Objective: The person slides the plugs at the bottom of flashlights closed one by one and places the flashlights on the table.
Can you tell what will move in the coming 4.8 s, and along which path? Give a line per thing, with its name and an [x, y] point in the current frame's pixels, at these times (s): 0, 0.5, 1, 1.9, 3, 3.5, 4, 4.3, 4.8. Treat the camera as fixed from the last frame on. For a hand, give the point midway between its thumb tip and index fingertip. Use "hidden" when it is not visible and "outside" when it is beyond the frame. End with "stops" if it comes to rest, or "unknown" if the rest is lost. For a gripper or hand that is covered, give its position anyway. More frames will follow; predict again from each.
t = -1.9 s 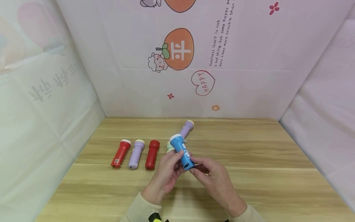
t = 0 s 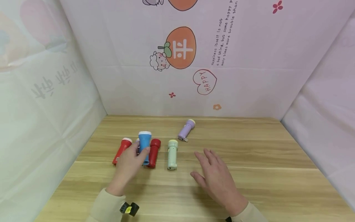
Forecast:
blue flashlight: [145, 149] [124, 148] [111, 148] [107, 151] stops
left hand: [150, 146] [131, 150] [117, 151] [112, 155] [113, 156] [119, 148] [145, 134] [164, 132] [180, 133]

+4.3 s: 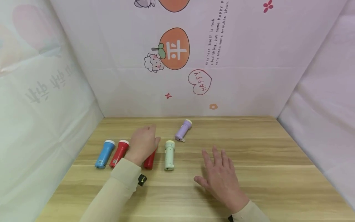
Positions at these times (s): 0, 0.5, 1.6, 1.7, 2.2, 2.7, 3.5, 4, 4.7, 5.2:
left hand: [160, 133] [176, 133] [189, 134] [189, 134] [188, 138] [188, 139] [188, 136] [189, 139] stops

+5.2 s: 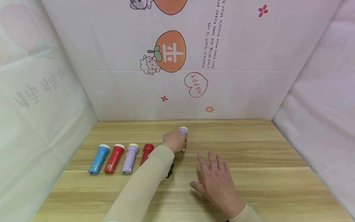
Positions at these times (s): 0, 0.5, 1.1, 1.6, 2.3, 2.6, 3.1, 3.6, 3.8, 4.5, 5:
lavender flashlight with yellow rim: [183, 138] [183, 136] [183, 134] [182, 135] [185, 136] [186, 139] [189, 142] [189, 144] [190, 145] [190, 147] [189, 148]
left hand: [188, 143] [190, 142] [191, 138] [190, 136] [192, 136] [195, 138] [196, 141] [197, 142] [197, 142] [197, 145] [196, 146]
right hand: [198, 169] [198, 169] [198, 169] [197, 168] [198, 164] [198, 162] [197, 160] stops

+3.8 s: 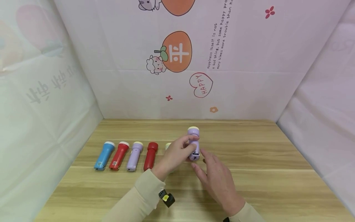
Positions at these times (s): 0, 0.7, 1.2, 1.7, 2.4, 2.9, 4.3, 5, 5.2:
lavender flashlight with yellow rim: [194, 144] [194, 146] [194, 147] [194, 147] [193, 149] [193, 148] [190, 149] stops
left hand: [202, 142] [202, 144] [201, 145] [201, 146] [200, 146] [195, 146] [196, 148] stops

